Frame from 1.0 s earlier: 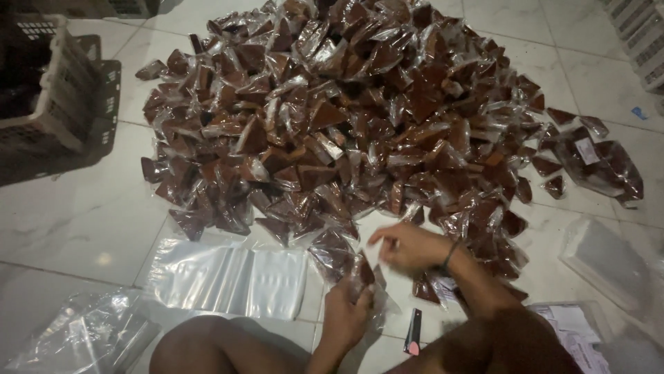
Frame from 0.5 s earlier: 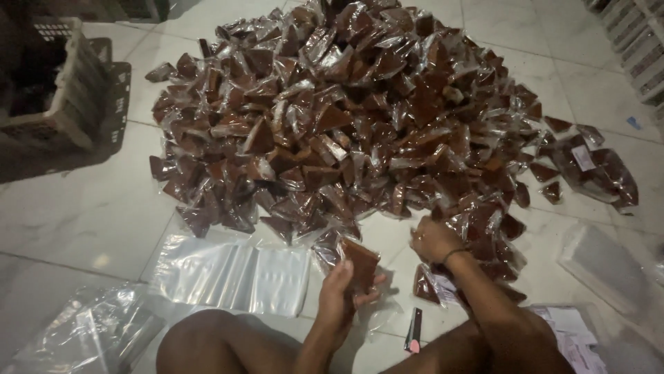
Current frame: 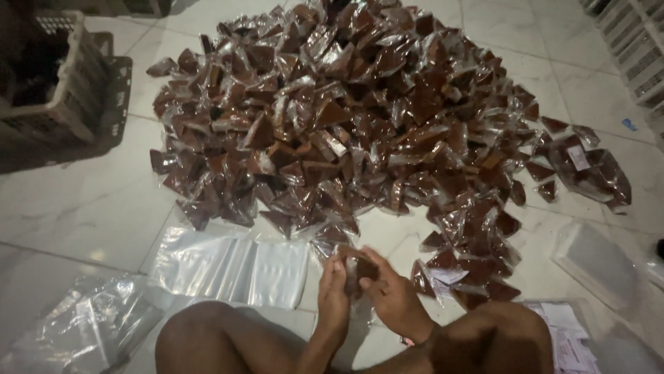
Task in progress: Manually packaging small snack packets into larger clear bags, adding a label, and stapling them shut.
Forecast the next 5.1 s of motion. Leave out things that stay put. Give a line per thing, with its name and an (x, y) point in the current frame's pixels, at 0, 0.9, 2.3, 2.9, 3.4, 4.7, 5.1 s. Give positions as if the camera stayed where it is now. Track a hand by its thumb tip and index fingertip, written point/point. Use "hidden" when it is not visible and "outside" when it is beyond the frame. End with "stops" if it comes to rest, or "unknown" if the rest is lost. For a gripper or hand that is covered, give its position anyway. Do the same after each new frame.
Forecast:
clear bag of snack packets: (330, 244) (345, 258) (339, 260) (332, 255) (332, 255) (341, 267) (339, 260)
handful of wrapped brown snack packets: (358, 268) (409, 315) hidden hidden hidden hidden hidden
white paper label: (447, 276) (447, 276) (447, 276) (405, 286) (426, 280) (348, 282) (334, 260)
white paper label: hidden hidden hidden (400, 285) (369, 258) (374, 253) (374, 253)
left hand: (337, 268)/(352, 255) (364, 317)/(335, 282) (350, 300)/(350, 291) (381, 283)/(385, 300) (381, 278)/(358, 259) (381, 323)/(376, 327) (350, 289)/(349, 271)
right hand: (366, 287)/(372, 246) (420, 328)/(408, 309) (377, 300)/(366, 272) (407, 295)/(411, 289) (420, 289)/(428, 294) (365, 288)/(367, 296) (356, 285)/(355, 269)

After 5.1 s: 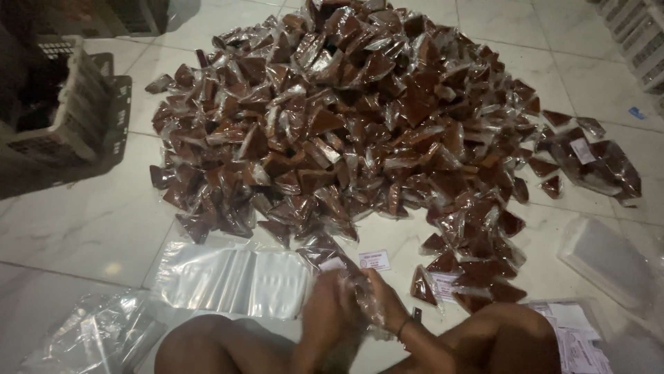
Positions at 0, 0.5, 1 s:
left hand: (349, 295)/(347, 276) (337, 288)/(326, 258) (367, 310)/(366, 303)

